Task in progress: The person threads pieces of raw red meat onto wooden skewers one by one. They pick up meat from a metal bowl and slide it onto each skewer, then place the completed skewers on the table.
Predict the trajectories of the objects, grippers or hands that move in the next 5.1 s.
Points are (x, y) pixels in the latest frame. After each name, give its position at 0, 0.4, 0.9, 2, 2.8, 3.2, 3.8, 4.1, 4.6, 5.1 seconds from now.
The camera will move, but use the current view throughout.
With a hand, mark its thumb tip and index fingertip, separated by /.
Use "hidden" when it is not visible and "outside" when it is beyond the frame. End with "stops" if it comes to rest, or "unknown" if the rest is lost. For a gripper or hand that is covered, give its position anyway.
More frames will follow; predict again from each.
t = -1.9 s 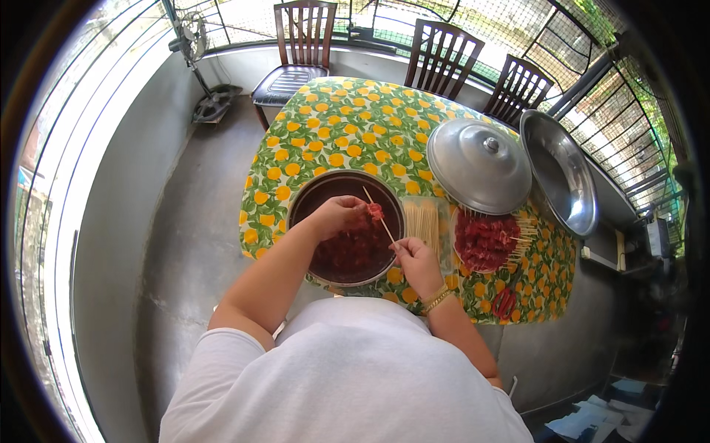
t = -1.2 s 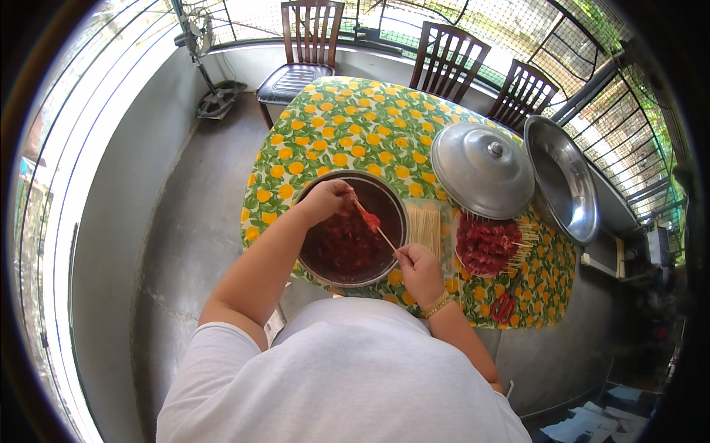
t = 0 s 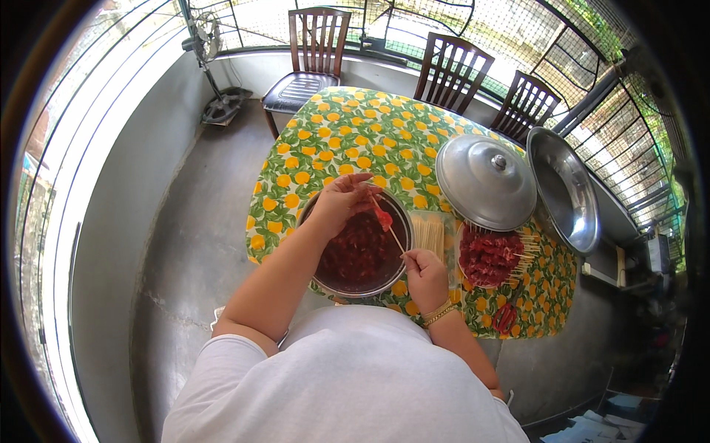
wooden skewer: (387, 228) (384, 228) (384, 223) (394, 226) (369, 242) (370, 240) (374, 242) (372, 233) stops
piece of raw red meat: (384, 219) (380, 219) (379, 215) (392, 224) (370, 245) (372, 245) (374, 244) (374, 238) (374, 234) (371, 232)
piece of raw red meat: hidden hidden hidden hidden (349, 207) (352, 200) (360, 204) (356, 195) (365, 197) (356, 198)
left hand: (368, 186)/(371, 180) (364, 185)/(368, 188) (376, 190)/(383, 200) (371, 252)/(367, 242) (350, 195)/(358, 200) (351, 190)/(357, 195) (358, 195)/(365, 201) (350, 188)/(362, 191) (358, 195)/(364, 195) (348, 182)/(362, 186)
right hand: (407, 258)/(408, 256) (402, 258)/(404, 258) (396, 257)/(396, 255) (402, 255)/(400, 254) (387, 274)/(389, 273) (390, 274)/(391, 273) (391, 274)/(391, 271) (390, 267)/(389, 266) (386, 263)/(387, 262) (388, 261)/(388, 260)

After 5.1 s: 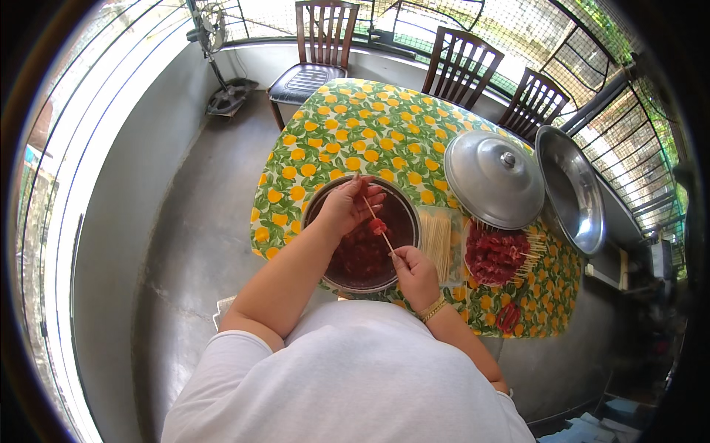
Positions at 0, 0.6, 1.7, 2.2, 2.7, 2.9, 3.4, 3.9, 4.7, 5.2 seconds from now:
wooden skewer: (378, 226) (379, 214) (409, 223) (395, 225) (376, 237) (378, 236) stops
piece of raw red meat: (378, 227) (381, 220) (411, 233) (399, 238) (382, 249) (384, 250) (383, 248) (381, 246) stops
piece of raw red meat: (363, 192) (378, 208) (411, 220) (397, 224) (380, 237) stops
piece of raw red meat: hidden hidden hidden (360, 220) (356, 202) (357, 197) (359, 197) (368, 206) (368, 200) (369, 199)
left hand: (356, 175)/(369, 179) (374, 192)/(382, 198) (377, 256)/(383, 255) (361, 225)/(367, 215) (353, 196)/(359, 200) (354, 190)/(359, 195) (361, 189)/(361, 196) (358, 192)/(360, 192) (362, 185)/(366, 188) (356, 183)/(367, 185)
right hand: (395, 257)/(394, 255) (392, 249)/(393, 247) (418, 251)/(413, 253) (408, 256)/(403, 259) (394, 268)/(395, 267) (396, 266)/(397, 266) (393, 265)/(394, 264) (392, 263)/(392, 263) (393, 262)/(392, 262) (395, 264)/(398, 262)

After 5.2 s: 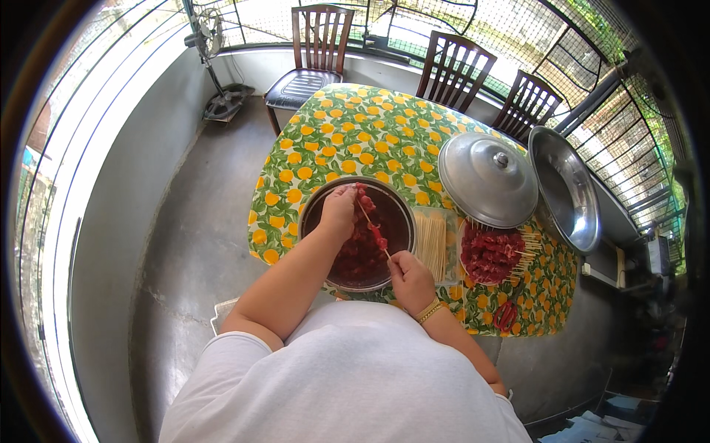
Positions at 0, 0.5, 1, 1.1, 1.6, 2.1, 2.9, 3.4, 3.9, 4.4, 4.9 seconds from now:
wooden skewer: (375, 230) (373, 230) (388, 215) (391, 215) (389, 221) (386, 224) (373, 235) (377, 232) (377, 229) (375, 230) (370, 231)
piece of raw red meat: (382, 243) (377, 241) (390, 226) (393, 228) (393, 236) (391, 239) (381, 250) (383, 246) (384, 244) (382, 245) (377, 247)
piece of raw red meat: (376, 231) (374, 229) (389, 215) (392, 217) (391, 224) (390, 227) (377, 239) (379, 234) (379, 232) (378, 233) (374, 235)
piece of raw red meat: (365, 200) (366, 200) (385, 203) (388, 204) (387, 213) (386, 217) (372, 229) (374, 224) (375, 221) (374, 222) (370, 225)
piece of raw red meat: hidden hidden hidden hidden hidden hidden (354, 204) (354, 195) (359, 190) (361, 196) (359, 201)
left hand: (352, 185)/(363, 186) (357, 191)/(369, 194) (371, 211)/(373, 218) (375, 222)/(374, 223) (360, 256)/(369, 248) (351, 229)/(348, 226) (354, 197)/(360, 195) (351, 187)/(359, 187) (354, 182)/(362, 186) (354, 187)/(362, 192) (353, 191)/(360, 195)
right hand: (391, 263)/(394, 261) (387, 260)/(387, 259) (398, 247)/(394, 248) (400, 248)/(397, 250) (402, 256)/(399, 258) (401, 258)/(399, 262) (391, 268)/(392, 269) (396, 264)/(396, 265) (396, 260)/(396, 261) (394, 262)/(394, 262) (387, 263)/(387, 262)

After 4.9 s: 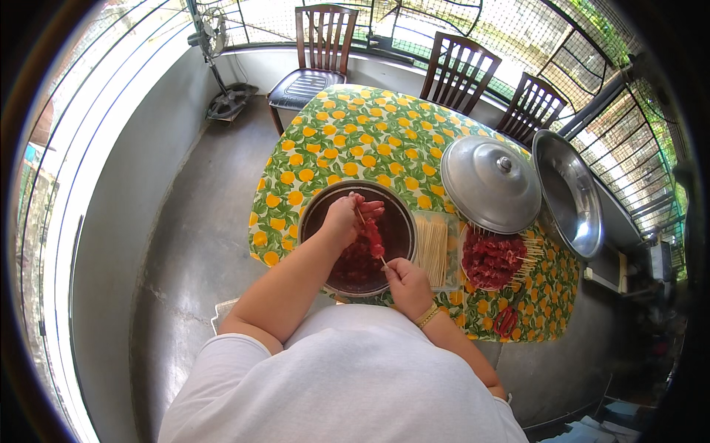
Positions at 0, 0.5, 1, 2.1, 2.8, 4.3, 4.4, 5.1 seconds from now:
wooden skewer: (371, 236) (377, 225) (391, 225) (381, 243) (372, 244) (380, 234) stops
piece of raw red meat: (377, 251) (382, 240) (396, 240) (386, 256) (379, 259) (386, 249) stops
piece of raw red meat: (374, 239) (380, 229) (394, 228) (383, 245) (375, 248) (383, 236) stops
piece of raw red meat: (371, 229) (378, 220) (390, 219) (379, 238) (370, 240) (379, 228) stops
piece of raw red meat: (359, 205) (374, 211) (384, 213) (373, 232) (365, 234) (372, 223) stops
piece of raw red meat: hidden hidden hidden (353, 211) (350, 207) (361, 208) (361, 209) (363, 199)
left hand: (354, 194)/(361, 199) (373, 202)/(382, 207) (381, 242)/(380, 238) (350, 207)/(356, 204) (351, 201)/(353, 200) (358, 220)/(364, 231) (359, 218)/(367, 228) (353, 191)/(365, 194)
right hand: (386, 268)/(387, 267) (389, 259)/(389, 259) (405, 259)/(404, 260) (395, 274)/(396, 275) (391, 277)/(392, 276) (399, 267)/(397, 267) stops

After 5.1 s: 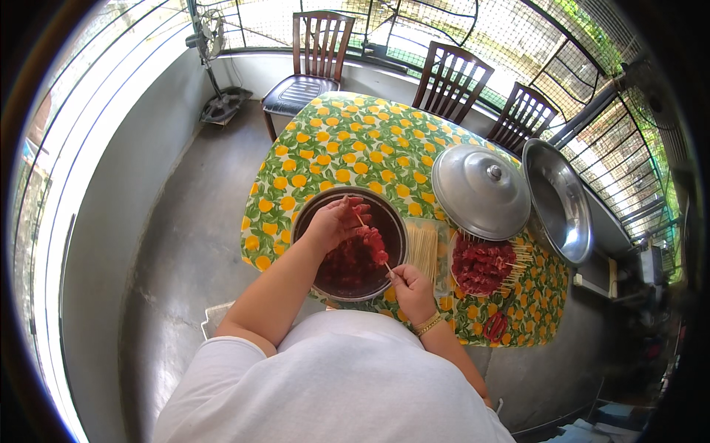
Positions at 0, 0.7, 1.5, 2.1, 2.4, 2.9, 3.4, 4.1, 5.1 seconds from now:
piece of raw red meat: (355, 205) (360, 206) (370, 213) (372, 220) (366, 223) (360, 231) (360, 232) (364, 227) (369, 221)
piece of raw red meat: hidden hidden hidden hidden (347, 225) (345, 211) (345, 207) (351, 204) (361, 204)
left hand: (345, 197)/(357, 200) (351, 195)/(360, 201) (366, 210)/(373, 213) (356, 256)/(361, 251) (353, 227)/(353, 227) (346, 211)/(349, 208) (349, 207)/(346, 203) (345, 197)/(353, 199) (360, 196)/(362, 198)

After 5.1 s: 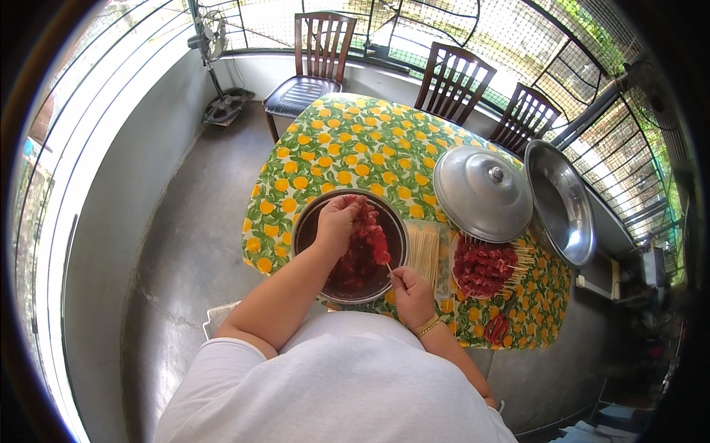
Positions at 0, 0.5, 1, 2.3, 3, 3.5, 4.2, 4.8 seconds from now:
piece of raw red meat: (382, 257) (380, 256) (385, 252) (383, 251) (383, 248) (382, 250) (389, 244) (383, 248)
piece of raw red meat: (379, 246) (378, 245) (382, 241) (381, 240) (381, 238) (381, 240) (387, 233) (379, 237)
piece of raw red meat: (376, 238) (376, 237) (378, 234) (379, 233) (378, 230) (379, 232) (385, 225) (375, 229)
piece of raw red meat: (372, 231) (372, 231) (375, 227) (375, 226) (375, 223) (376, 227) (382, 218) (372, 222)
piece of raw red meat: (369, 224) (370, 224) (372, 219) (372, 218) (370, 215) (374, 220) (378, 212) (366, 214)

